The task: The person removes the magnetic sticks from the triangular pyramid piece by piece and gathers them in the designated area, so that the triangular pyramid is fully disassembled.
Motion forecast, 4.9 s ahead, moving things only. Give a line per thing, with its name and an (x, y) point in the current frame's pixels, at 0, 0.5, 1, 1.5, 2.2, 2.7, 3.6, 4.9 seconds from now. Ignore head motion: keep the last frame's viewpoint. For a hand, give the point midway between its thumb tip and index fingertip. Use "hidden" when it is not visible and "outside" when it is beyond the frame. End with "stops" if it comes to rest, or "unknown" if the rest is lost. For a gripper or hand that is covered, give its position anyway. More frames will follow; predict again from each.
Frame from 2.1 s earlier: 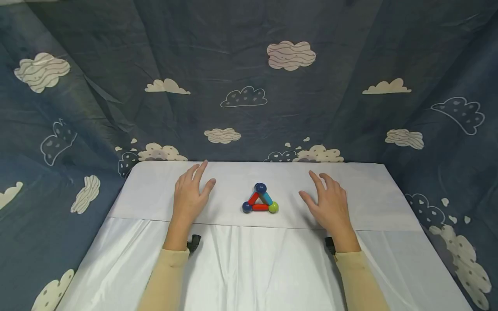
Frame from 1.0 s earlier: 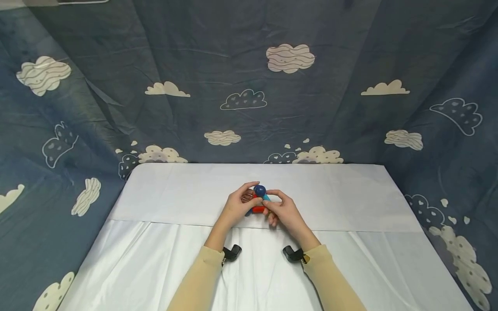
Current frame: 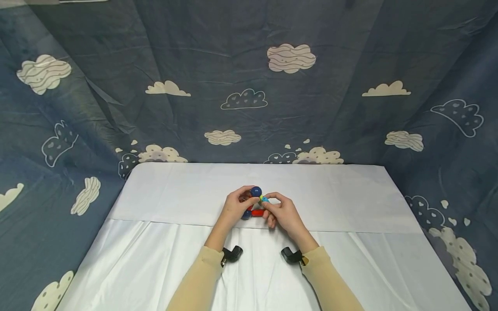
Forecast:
dark blue magnetic ball: (256, 192) (241, 187) (233, 190) (234, 195) (244, 203) (250, 207) (249, 213) (250, 215)
dark blue magnetic ball: hidden (258, 191) (255, 191) (258, 192) (269, 198) (274, 201) (274, 203) (278, 200)
dark blue magnetic ball: (246, 214) (248, 213) (246, 212) (249, 215) (263, 222) (270, 226) (273, 230) (276, 226)
lime green magnetic ball: hidden (274, 211) (272, 210) (275, 211) (290, 216) hidden hidden hidden
red magnetic stick: hidden (245, 202) (239, 201) (242, 205) (254, 212) (260, 217) (262, 221) (264, 221)
red magnetic stick: hidden (251, 190) (245, 191) (246, 195) (258, 201) (262, 205) (263, 208) (266, 204)
red magnetic stick: (258, 213) (261, 212) (259, 212) (263, 213) (276, 219) (282, 223) (283, 227) hidden
light blue magnetic stick: (265, 200) (277, 202) (284, 209) (288, 217) (303, 221) (307, 222) (314, 224) (313, 212)
light blue magnetic stick: hidden (254, 202) (251, 201) (254, 204) (267, 209) (272, 214) (273, 220) (278, 212)
yellow-green magnetic stick: (261, 198) (265, 201) (264, 200) (267, 202) (279, 207) hidden hidden (285, 206)
left hand: (265, 192) (251, 187) (242, 188) (242, 193) (254, 201) (259, 206) (265, 216) (266, 217)
right hand: (269, 200) (282, 200) (295, 209) (299, 219) (298, 199) (275, 198) (270, 206) (279, 205)

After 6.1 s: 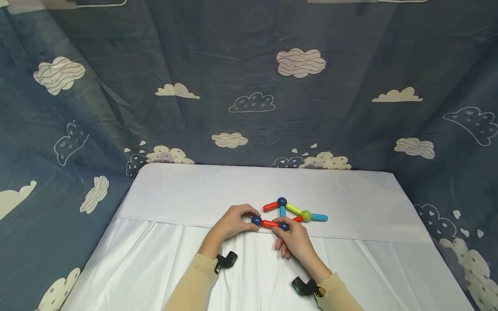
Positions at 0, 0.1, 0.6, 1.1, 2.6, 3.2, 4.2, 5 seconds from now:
dark blue magnetic ball: (257, 221) (257, 221) (255, 217) (235, 196) (206, 180) stops
left hand: (268, 221) (268, 221) (266, 215) (243, 195) (214, 180) (213, 178) (275, 222) (274, 222)

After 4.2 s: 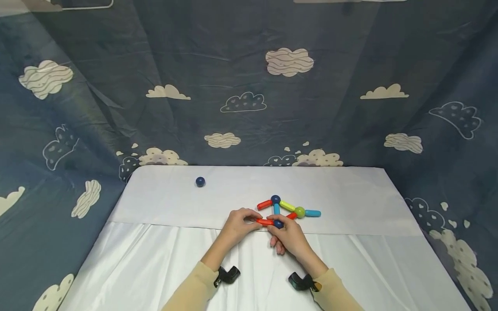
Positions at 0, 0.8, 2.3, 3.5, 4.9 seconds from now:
dark blue magnetic ball: (275, 200) (275, 200) (275, 200) (275, 200) (270, 211)
dark blue magnetic ball: (279, 224) (278, 223) (278, 221) (279, 221) (278, 237)
red magnetic stick: (265, 222) (264, 222) (240, 187) stops
red magnetic stick: (265, 205) (265, 205) (265, 205) (265, 205) (259, 216)
light blue magnetic stick: (277, 209) (277, 209) (277, 209) (277, 209) (274, 223)
yellow-green magnetic stick: (287, 206) (287, 206) (287, 206) (287, 206) (283, 215)
left hand: (270, 220) (268, 220) (243, 186) (244, 185) (264, 216)
right hand: (274, 222) (279, 222) (280, 220) (280, 220) (286, 222)

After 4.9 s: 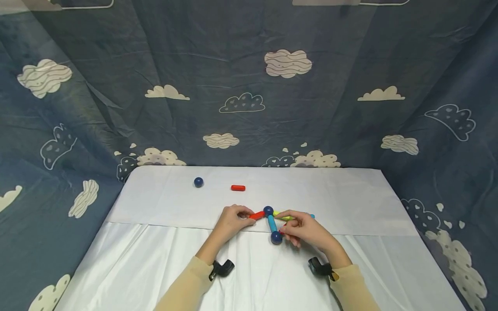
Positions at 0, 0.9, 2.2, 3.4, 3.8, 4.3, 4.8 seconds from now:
dark blue magnetic ball: (268, 211) (269, 218) (270, 219) (269, 219) (269, 218) (264, 222) (264, 223)
dark blue magnetic ball: (276, 238) (275, 247) (275, 248) (275, 248) (275, 248) (272, 251) (273, 252)
red magnetic stick: (257, 216) (257, 219) (238, 198) (238, 193) stops
light blue magnetic stick: (312, 216) (316, 229) (321, 229) stops
light blue magnetic stick: (272, 224) (272, 232) (272, 233) (272, 233) (272, 233) (268, 236) (268, 237)
yellow-green magnetic stick: (281, 215) hidden hidden hidden hidden hidden (274, 225)
left hand: (262, 217) (261, 216) (242, 196) (239, 191) (254, 200) (273, 220) (272, 221)

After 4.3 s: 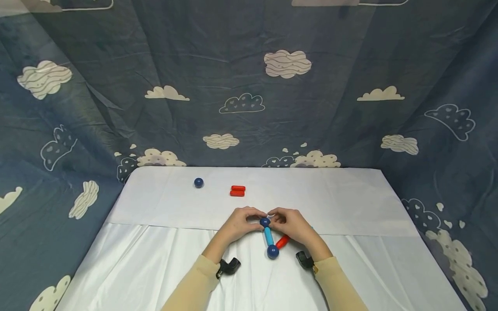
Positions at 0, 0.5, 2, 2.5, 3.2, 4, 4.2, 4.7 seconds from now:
dark blue magnetic ball: (265, 222) (264, 223) (257, 224) (258, 225) (259, 225) (258, 223) (257, 222) (248, 208)
dark blue magnetic ball: (272, 251) (274, 252) (285, 232) (285, 230) (284, 227) stops
red magnetic stick: (282, 243) (282, 242) (298, 228) hidden hidden hidden hidden hidden
yellow-green magnetic stick: hidden (275, 225) (297, 209) (299, 213) stops
left hand: (273, 220) (272, 221) (269, 224) (269, 225) (269, 225) (268, 223) (268, 222) (256, 207)
right hand: (276, 220) (279, 225) (303, 206) (278, 222) (279, 228) stops

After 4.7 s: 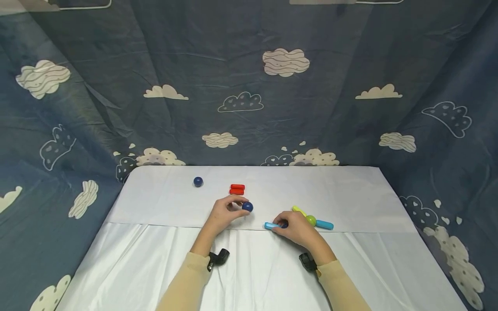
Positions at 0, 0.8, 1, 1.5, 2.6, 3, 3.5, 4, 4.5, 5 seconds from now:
dark blue magnetic ball: (247, 206) (186, 182) stops
dark blue magnetic ball: (284, 224) (284, 224) (284, 225) (283, 224) (281, 224) (278, 224) stops
light blue magnetic stick: (324, 225) (324, 225) (324, 225) (324, 225) (324, 225) (324, 225) (315, 224) (312, 220) stops
light blue magnetic stick: (272, 225) (272, 225) (272, 225) (271, 226) (269, 226) (266, 228) (260, 222) (260, 223) (261, 226) (253, 213)
yellow-green magnetic stick: (299, 211) (299, 211) (299, 211) (299, 211) (299, 211) (299, 211) (289, 207) stops
left hand: (255, 206) (194, 181) (192, 181) (195, 181) (268, 222) (270, 226) (263, 220) (264, 221) (264, 224) (255, 213)

